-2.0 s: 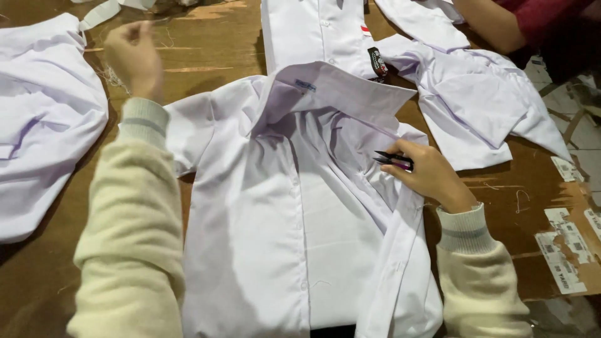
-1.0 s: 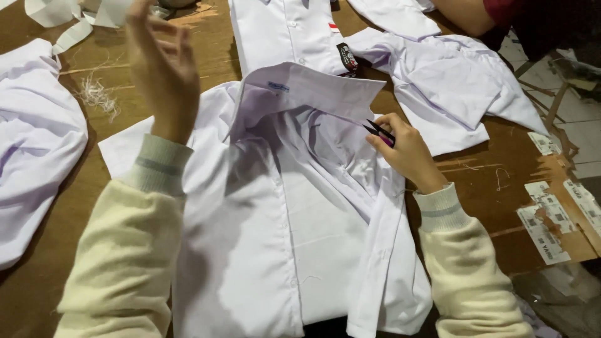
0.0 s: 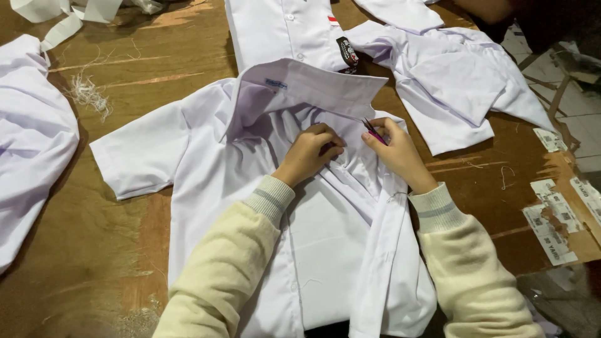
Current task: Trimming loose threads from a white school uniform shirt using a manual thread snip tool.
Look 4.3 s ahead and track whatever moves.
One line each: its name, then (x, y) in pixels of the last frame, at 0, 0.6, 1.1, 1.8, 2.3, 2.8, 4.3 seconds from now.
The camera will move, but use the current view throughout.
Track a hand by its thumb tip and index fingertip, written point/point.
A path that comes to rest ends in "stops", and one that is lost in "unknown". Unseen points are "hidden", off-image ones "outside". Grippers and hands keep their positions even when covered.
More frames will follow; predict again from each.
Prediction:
purple and black thread snips: (376, 133) (380, 134) (391, 132) (371, 148) (377, 142) (368, 148) (375, 139)
left hand: (345, 150)/(342, 146) (340, 146)/(338, 137) (316, 146)/(322, 138) (317, 142)/(324, 137) (317, 142)/(324, 137) (317, 143)/(325, 138) (323, 153)/(324, 153)
right hand: (363, 135)/(368, 124) (363, 155)/(375, 122) (392, 148)/(390, 121) (357, 161)/(364, 145) (363, 153)/(366, 143) (357, 162)/(359, 150) (357, 142)/(360, 137)

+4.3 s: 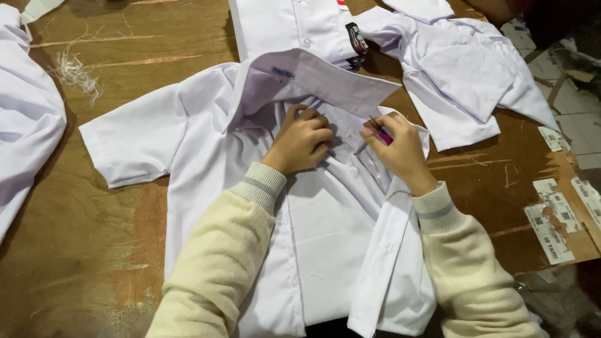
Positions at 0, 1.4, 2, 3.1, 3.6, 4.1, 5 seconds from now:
purple and black thread snips: (381, 132) (379, 131) (384, 128) (377, 133) (379, 135) (388, 140) (378, 147)
left hand: (327, 146)/(328, 145) (342, 148)/(345, 139) (357, 154)/(355, 140) (355, 159)/(352, 148) (357, 145)/(354, 142) (354, 139)/(352, 138) (356, 152)/(354, 149)
right hand: (362, 135)/(367, 129) (374, 138)/(378, 127) (371, 130)/(380, 119) (364, 139)/(372, 124) (369, 141)/(373, 121) (375, 146)/(378, 127) (372, 155)/(374, 140)

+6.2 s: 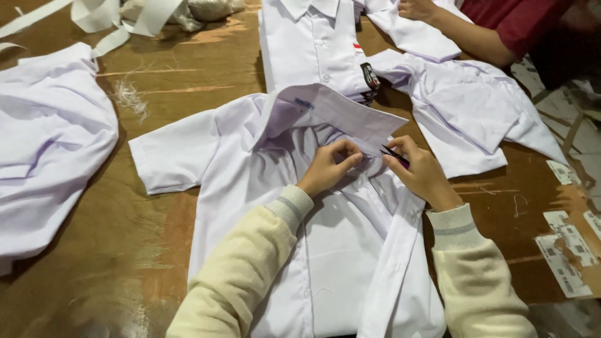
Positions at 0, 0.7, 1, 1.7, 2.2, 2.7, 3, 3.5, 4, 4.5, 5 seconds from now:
white short-sleeved uniform shirt: (306, 214) (304, 219) (304, 215) (301, 214) (303, 215) (302, 207) (301, 209) (299, 222) stops
purple and black thread snips: (396, 157) (386, 161) (386, 160) (398, 151) (435, 150) (436, 156) (444, 160) (410, 213) (391, 225) (349, 151) (341, 155)
left hand: (363, 156)/(362, 155) (128, 81)/(132, 82) (121, 100)/(121, 97) (148, 92)/(151, 101) (323, 132)/(332, 105) (329, 101)/(319, 95) (316, 90)/(287, 94) (275, 114)/(260, 112) (272, 130)/(269, 121) (320, 168)/(315, 147) (320, 171)/(313, 150)
right hand: (385, 160)/(390, 147) (376, 164)/(377, 152) (375, 164)/(376, 151) (387, 151)/(393, 137) (409, 157)/(422, 147) (419, 159)/(425, 159) (425, 156)/(432, 167) (389, 224)/(393, 217) (379, 231)/(379, 218) (336, 150)/(336, 153) (332, 151)/(335, 153)

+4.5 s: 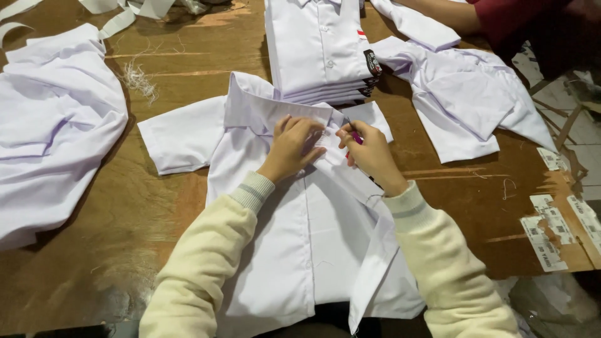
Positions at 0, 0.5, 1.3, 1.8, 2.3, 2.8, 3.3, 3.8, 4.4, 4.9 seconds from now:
purple and black thread snips: (354, 133) (345, 138) (341, 140) (344, 139) (348, 139) (344, 131) (340, 133) (331, 150) stops
left hand: (325, 150)/(321, 129) (325, 153)/(319, 133) (320, 149)/(317, 145) (320, 147)/(316, 145) (323, 146)/(318, 145) (321, 146)/(315, 141) (313, 139)/(311, 136) stops
right hand: (342, 132)/(341, 136) (337, 134)/(339, 136) (332, 143)/(335, 142) (333, 139)/(336, 141) (335, 137)/(337, 136) (344, 129)/(339, 113) (335, 144)/(338, 114) (324, 156)/(321, 140) (324, 158)/(320, 146) (324, 156)/(321, 147)

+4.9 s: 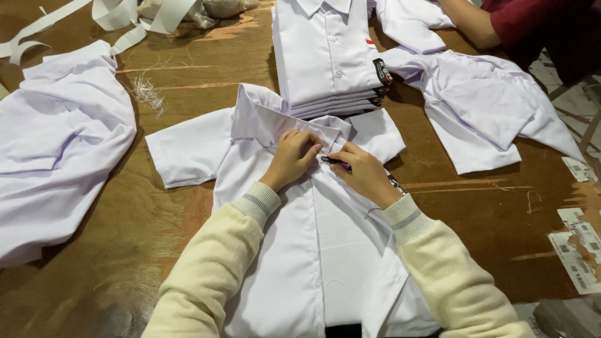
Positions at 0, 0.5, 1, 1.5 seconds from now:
purple and black thread snips: (336, 162) (340, 161) (345, 156) (349, 155)
left hand: (322, 147)/(319, 145) (320, 144)/(318, 143) (168, 65)/(167, 68) (140, 83)/(123, 70)
right hand: (333, 168)/(330, 158) (335, 166)/(330, 156) (337, 163)/(337, 148) (339, 162)/(340, 147)

